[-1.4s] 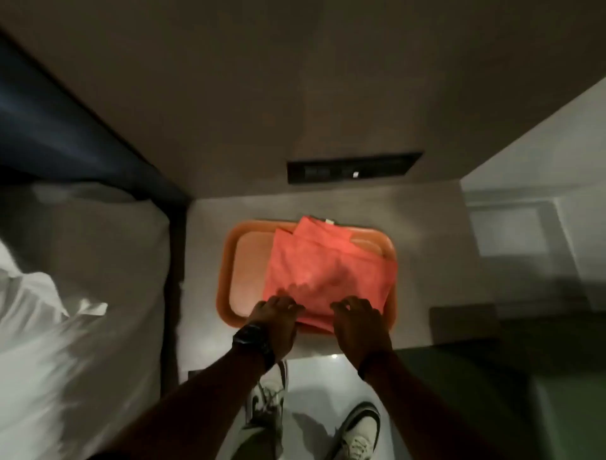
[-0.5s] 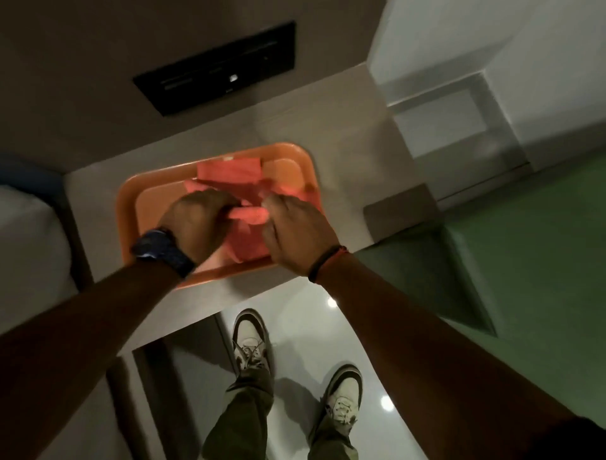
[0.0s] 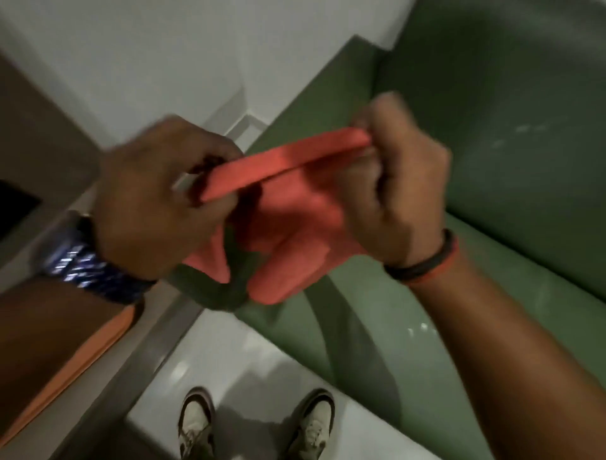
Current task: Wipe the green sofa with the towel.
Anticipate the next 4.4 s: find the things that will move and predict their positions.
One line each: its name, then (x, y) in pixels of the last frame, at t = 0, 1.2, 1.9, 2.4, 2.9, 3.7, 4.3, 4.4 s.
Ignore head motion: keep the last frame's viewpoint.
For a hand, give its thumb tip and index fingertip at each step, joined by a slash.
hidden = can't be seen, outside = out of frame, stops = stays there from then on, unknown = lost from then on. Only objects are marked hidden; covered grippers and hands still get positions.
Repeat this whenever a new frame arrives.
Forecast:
pink towel: (287, 207) (435, 310) (447, 311) (579, 189) (525, 159) (582, 194) outside outside
left hand: (225, 182)/(234, 160) (386, 296)/(373, 264) (372, 281)/(370, 252) (461, 205)/(443, 164) (444, 197)/(440, 147) (535, 200)/(557, 132) outside outside
right hand: (360, 148)/(343, 151) (390, 314)/(402, 294) (393, 308)/(415, 288) (576, 203)/outside (487, 162)/(502, 132) (565, 200)/(567, 176) outside outside

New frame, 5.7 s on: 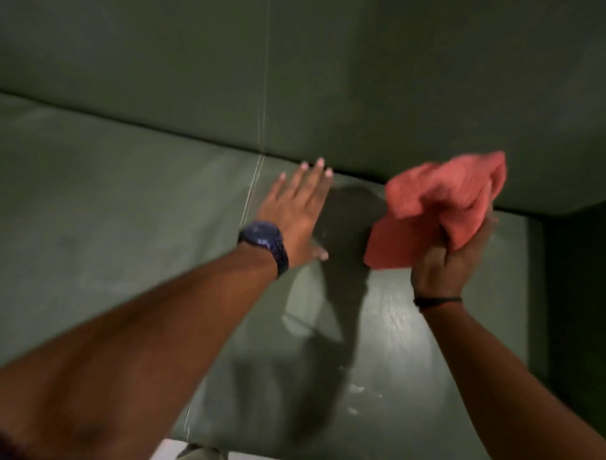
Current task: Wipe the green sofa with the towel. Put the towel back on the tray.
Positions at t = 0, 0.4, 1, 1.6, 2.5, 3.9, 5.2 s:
pink towel: (438, 207) (341, 337) (392, 344) (353, 346) (405, 203) outside outside
left hand: (326, 258)/(328, 168) (293, 386)/(295, 278) (296, 387)/(296, 278) (294, 387)/(291, 282) (296, 382)/(289, 281) outside outside
right hand: (439, 229)/(473, 195) (331, 397)/(331, 371) (376, 407)/(379, 364) (336, 411)/(327, 371) (354, 201)/(381, 183) outside outside

